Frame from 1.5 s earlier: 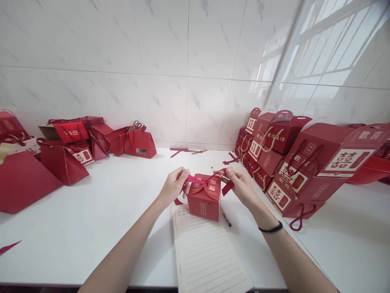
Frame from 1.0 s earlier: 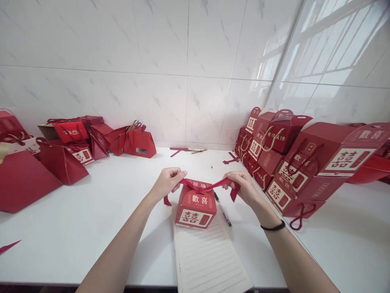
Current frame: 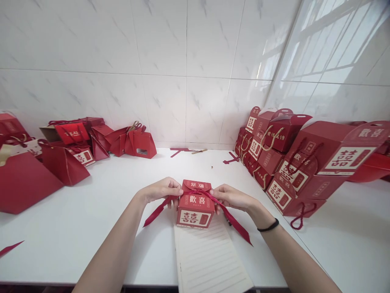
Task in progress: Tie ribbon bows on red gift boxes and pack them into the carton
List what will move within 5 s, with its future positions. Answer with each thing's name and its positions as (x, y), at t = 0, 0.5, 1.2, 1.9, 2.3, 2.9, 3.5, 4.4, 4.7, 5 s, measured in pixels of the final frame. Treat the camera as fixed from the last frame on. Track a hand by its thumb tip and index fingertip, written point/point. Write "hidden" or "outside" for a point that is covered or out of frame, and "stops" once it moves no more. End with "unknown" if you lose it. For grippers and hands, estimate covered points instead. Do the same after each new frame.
red gift box with ribbon bow: (196, 204) (198, 204) (201, 207) (199, 208) (199, 208) (197, 210) stops
left hand: (186, 192)/(176, 201) (185, 199)/(174, 198) (187, 190)/(184, 189) (195, 184)/(197, 186) (195, 182)/(194, 184) (198, 180)/(197, 178) (196, 192)/(196, 194) (199, 188)/(201, 196) (195, 185)/(201, 193) (196, 184)/(199, 196)
right hand: (209, 191)/(214, 207) (216, 197)/(226, 201) (214, 189)/(213, 197) (199, 187)/(196, 189) (199, 186)/(200, 182) (195, 191)/(199, 176) (199, 187)/(202, 179) (202, 186)/(204, 187) (204, 189)/(203, 191) (204, 189)/(203, 192)

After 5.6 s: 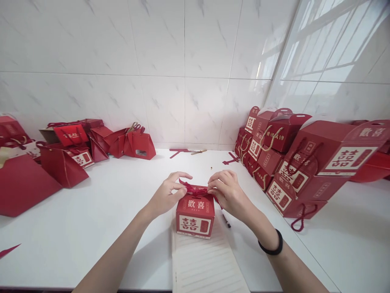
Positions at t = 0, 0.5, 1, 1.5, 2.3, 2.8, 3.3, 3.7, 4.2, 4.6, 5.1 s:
red gift box with ribbon bow: (196, 212) (200, 213) (199, 212) (198, 213) (199, 214) (199, 216) (200, 216) (201, 217) (201, 217) (203, 219) (205, 223)
left hand: (186, 188)/(190, 200) (192, 198)/(187, 202) (185, 197)/(180, 203) (190, 198)/(187, 200) (191, 196)/(185, 202) (187, 200)/(176, 204) (188, 199)/(179, 202) (191, 199)/(177, 201) (193, 197)/(188, 197) (198, 201)/(201, 200) (205, 208)/(204, 211)
right hand: (212, 185)/(210, 191) (214, 181)/(219, 209) (203, 195)/(211, 205) (205, 195)/(214, 206) (205, 197)/(214, 206) (209, 201)/(220, 208) (211, 203)/(220, 209) (221, 201)/(228, 213) (210, 181)/(214, 188) (204, 180)/(208, 188) (203, 177)/(209, 185)

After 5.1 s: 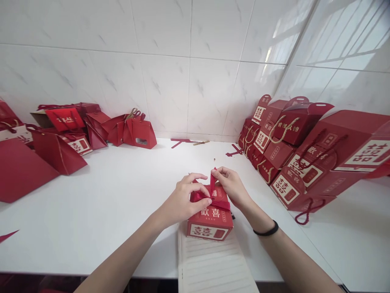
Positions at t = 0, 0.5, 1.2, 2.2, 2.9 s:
left hand: (210, 200)/(208, 203) (199, 197)/(189, 197) (199, 195)/(186, 200) (198, 198)/(182, 201) (194, 193)/(184, 196)
right hand: (209, 169)/(214, 177) (229, 199)/(239, 210) (223, 206)/(229, 208) (225, 200)/(236, 203) (235, 196)/(234, 199)

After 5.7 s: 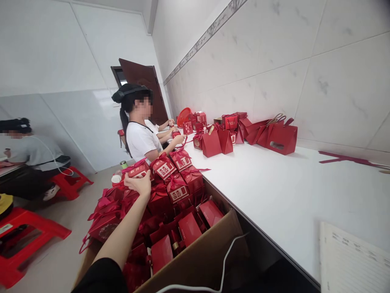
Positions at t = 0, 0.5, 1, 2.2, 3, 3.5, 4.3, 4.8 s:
red gift box with ribbon bow: (138, 172) (147, 172) (153, 172) stops
left hand: (149, 171)/(127, 173) (156, 175)/(142, 171) (186, 177)/(183, 167) outside outside outside outside unknown

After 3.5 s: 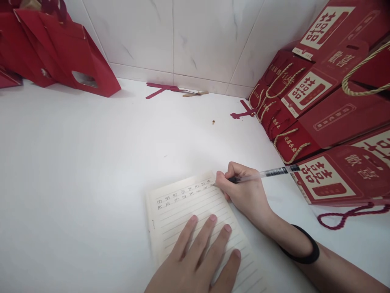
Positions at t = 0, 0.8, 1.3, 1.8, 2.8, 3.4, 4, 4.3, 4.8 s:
clear pen with black grip: (259, 175) (264, 161) (301, 179) (279, 176) (252, 184) hidden hidden hidden hidden
red window gift box with loop tab: (9, 78) (9, 78) (9, 78) (9, 78) outside (56, 279) hidden hidden hidden
left hand: (229, 285)/(237, 253) outside/(247, 279) unknown
right hand: (217, 173)/(234, 186) (239, 144)/(231, 157) (260, 159)/(237, 175) (239, 155)/(232, 165) (217, 156)/(217, 163) unknown

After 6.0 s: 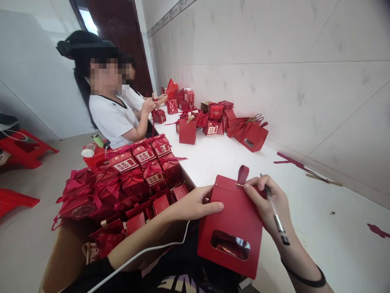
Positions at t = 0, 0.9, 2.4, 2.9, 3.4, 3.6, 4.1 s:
clear pen with black grip: (275, 211) (227, 195) (232, 201) stops
red window gift box with loop tab: (232, 227) (116, 190) (123, 200) (72, 254) (102, 248) (108, 245) (111, 251)
left hand: (225, 205)/(231, 193) (102, 187)/(105, 183) (106, 194)/(116, 192) (91, 225)/(92, 221) (120, 200)/(115, 208) (122, 214)/(117, 218) (127, 228)/(122, 221)
right hand: (246, 184)/(261, 193) (216, 187)/(221, 185) (224, 194)/(225, 192) stops

